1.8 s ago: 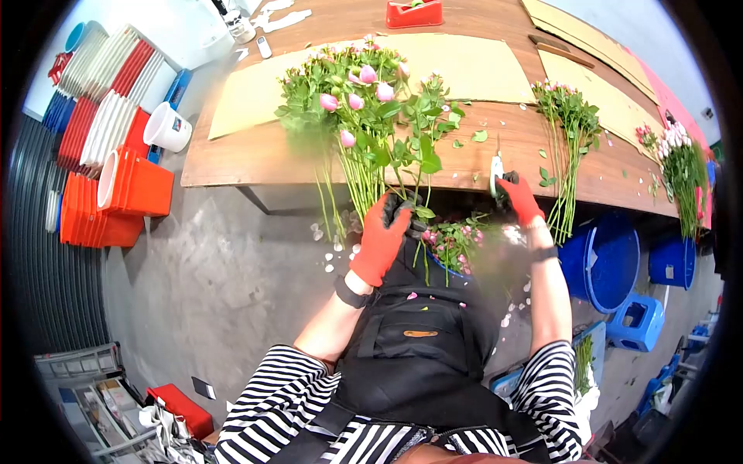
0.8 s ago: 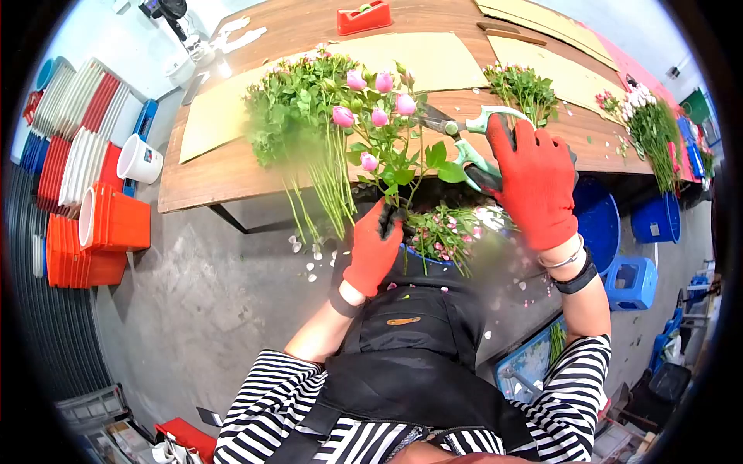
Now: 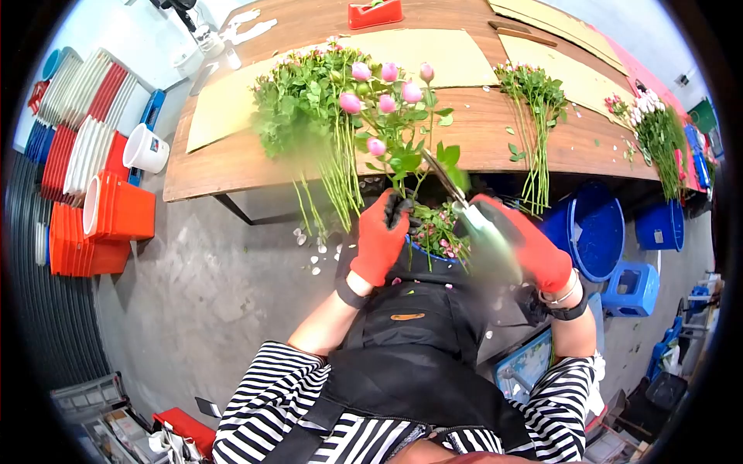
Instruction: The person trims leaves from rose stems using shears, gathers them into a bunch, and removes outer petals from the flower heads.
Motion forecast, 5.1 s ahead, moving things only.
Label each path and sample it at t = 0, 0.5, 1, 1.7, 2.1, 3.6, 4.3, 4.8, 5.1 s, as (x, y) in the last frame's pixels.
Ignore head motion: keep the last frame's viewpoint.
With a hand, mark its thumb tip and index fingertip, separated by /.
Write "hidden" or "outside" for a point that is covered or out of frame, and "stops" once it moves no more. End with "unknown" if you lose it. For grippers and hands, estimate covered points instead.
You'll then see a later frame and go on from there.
mint-handled shears: (467, 210) (457, 205) (460, 189) (456, 190) (454, 193) (437, 190) (440, 189) (431, 198) (447, 194)
leafy rose stem with several pink buds: (398, 142) (409, 139) (413, 140) (417, 139) (421, 139) (443, 145) (447, 147) stops
left hand: (405, 209)/(403, 195) (411, 210)/(405, 199) (415, 211)/(408, 200) (415, 212)/(408, 200) (417, 217)/(408, 198) (417, 235)/(416, 202) (422, 233)/(420, 203) stops
right hand: (482, 260)/(464, 210) (467, 259)/(464, 202) (475, 232)/(466, 188) (464, 241)/(453, 207) (459, 249)/(443, 223) (447, 265)/(434, 218) (457, 249)/(444, 204) (447, 247)/(441, 204) (454, 240)/(442, 200)

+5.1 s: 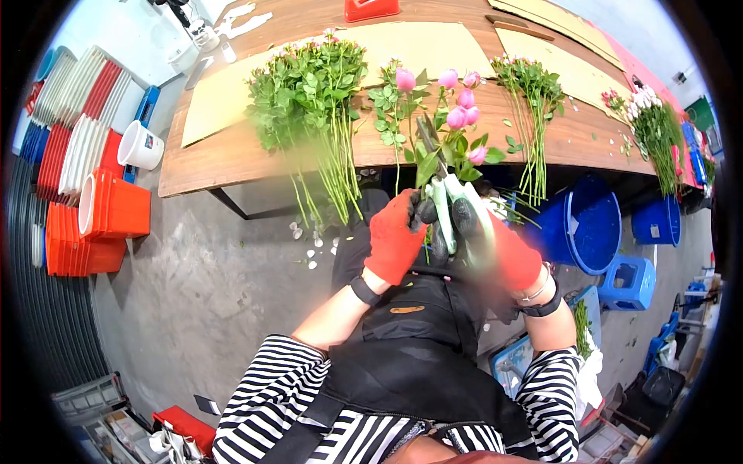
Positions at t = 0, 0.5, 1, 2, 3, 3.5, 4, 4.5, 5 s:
mint-handled shears: (447, 183) (448, 177) (460, 158) (453, 132) stops
leafy rose stem with several pink buds: (448, 139) (451, 140) (344, 114) (324, 98) hidden hidden hidden hidden hidden
rose stem with four pink blooms: (392, 121) (392, 121) (392, 121) (392, 121) (428, 117) (376, 117) (366, 173) (371, 174) (374, 164)
left hand: (424, 219)/(418, 193) (425, 216)/(422, 195) (375, 182)/(373, 176) (376, 144)/(379, 144) (418, 203)/(419, 201) (350, 142)/(361, 136) (363, 182)/(361, 171) (359, 199)/(351, 179) (386, 191)/(369, 168)
right hand: (455, 229)/(442, 189) (459, 222)/(450, 178) (459, 180)/(457, 159) (441, 245)/(444, 218) (429, 184)/(445, 176) (468, 228)/(465, 214) (471, 256)/(476, 231) (396, 233)/(395, 205) (408, 236)/(408, 202)

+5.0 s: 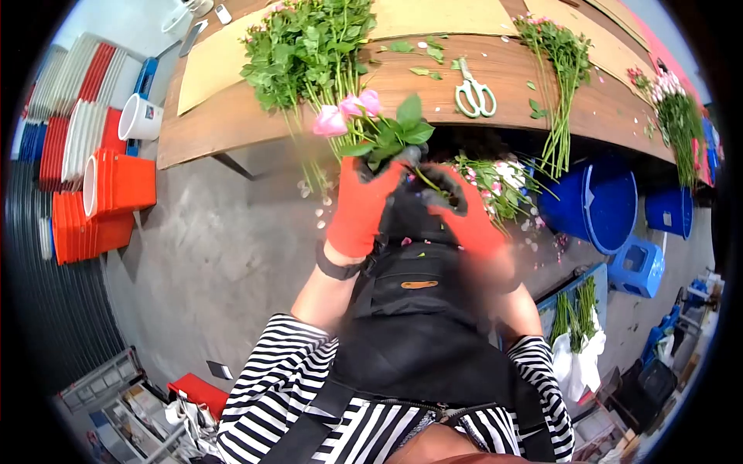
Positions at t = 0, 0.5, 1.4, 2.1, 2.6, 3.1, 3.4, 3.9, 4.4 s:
rose stem with four pink blooms: (381, 137) (395, 167) (414, 189) (412, 203) (406, 197) (408, 209) (409, 198) (402, 186) (435, 218)
left hand: (397, 160)/(378, 131) (404, 177)/(374, 152) (426, 204)/(421, 168) (428, 203)/(426, 180) (433, 201)/(422, 178) (436, 209)/(424, 181) (445, 208)/(427, 181) (433, 197)/(417, 163) (455, 232)/(461, 190)
right hand: (422, 211)/(423, 170) (445, 208)/(458, 153) (448, 200)/(452, 158) (444, 200)/(462, 167) (475, 171)/(492, 141) (449, 202)/(455, 179) (458, 199)/(462, 171) (504, 181)/(499, 160) (459, 217)/(450, 158)

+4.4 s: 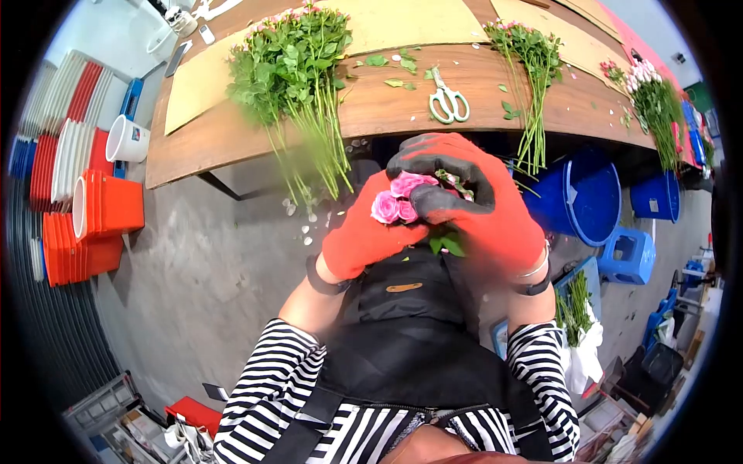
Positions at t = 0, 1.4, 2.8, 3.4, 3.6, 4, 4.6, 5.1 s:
rose stem with four pink blooms: (404, 204) (421, 182) (438, 189) (444, 200) (455, 217) (474, 251) (420, 202) (433, 184)
left hand: (429, 224)/(431, 183) (419, 186)/(417, 166) (440, 203)/(435, 173) (432, 214)/(443, 174) (440, 224)/(458, 185) (468, 240)/(477, 225) (416, 192)/(426, 173) (441, 194)/(432, 173)
right hand: (429, 205)/(416, 153) (440, 188)/(453, 147) (458, 203)/(473, 166) (499, 168)/(491, 141) (491, 208)/(497, 167) (506, 229)/(496, 226) (489, 182)/(502, 156) (471, 190)/(473, 151)

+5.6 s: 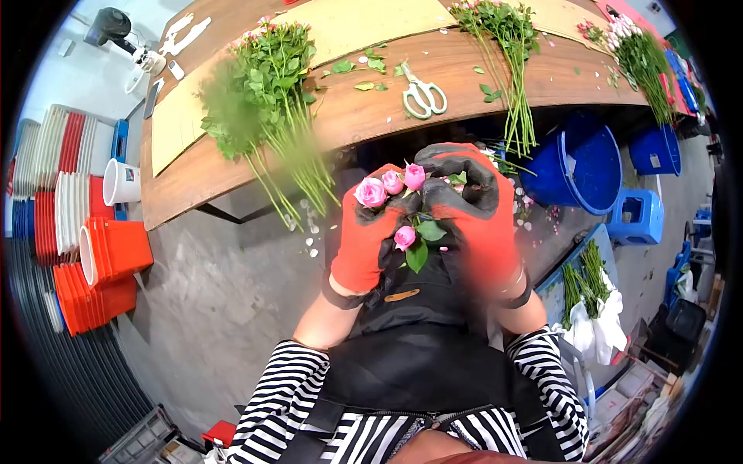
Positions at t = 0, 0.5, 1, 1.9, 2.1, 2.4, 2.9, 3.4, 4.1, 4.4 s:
rose stem with four pink blooms: (401, 202) (402, 207) (403, 204) (416, 209) (423, 211) (435, 215) (415, 216) (426, 216) (439, 245) (414, 222)
left hand: (409, 208)/(406, 188) (410, 207)/(410, 182) (403, 210)/(401, 182) (419, 222)/(421, 186) (420, 223)/(425, 191) (419, 231)/(427, 199) (412, 224)/(403, 186) (409, 226)/(414, 193) (424, 251)/(439, 219) (402, 222)/(409, 192)
right hand: (422, 206)/(428, 165) (452, 184)/(444, 148) (428, 202)/(435, 163) (447, 188)/(450, 136) (433, 214)/(434, 165) (444, 198)/(444, 157) (420, 216)/(436, 179) (448, 192)/(444, 157) (465, 205)/(447, 188) (451, 194)/(437, 155)

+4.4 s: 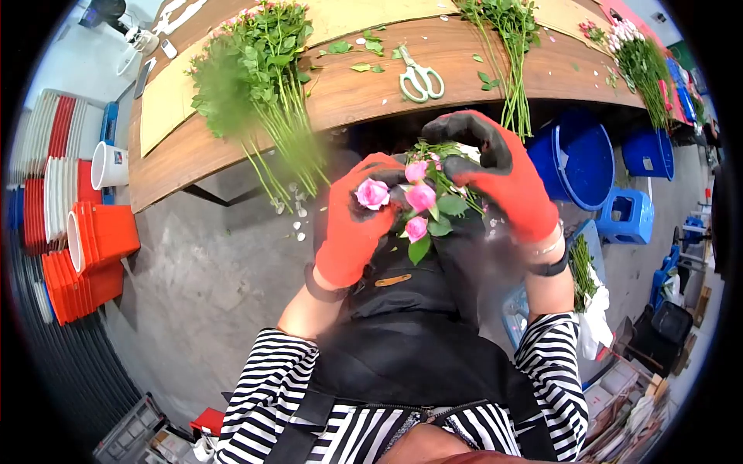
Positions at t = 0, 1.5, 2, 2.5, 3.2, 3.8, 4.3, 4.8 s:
rose stem with four pink blooms: (412, 202) (411, 200) (399, 204) (398, 214) (428, 243) (413, 223) (412, 200) (426, 195)
left hand: (400, 201)/(408, 170) (400, 202)/(407, 171) (398, 211)/(402, 177) (392, 216)/(396, 184) (398, 247)/(425, 211) (414, 219)/(418, 185) (403, 201)/(399, 171) (397, 188)/(403, 172)
right hand: (453, 173)/(439, 133) (437, 170)/(435, 134) (429, 203)/(415, 167) (436, 202)/(417, 182) (452, 210)/(437, 173) (415, 219)/(410, 168) (418, 191)/(423, 141) (444, 158)/(436, 135)

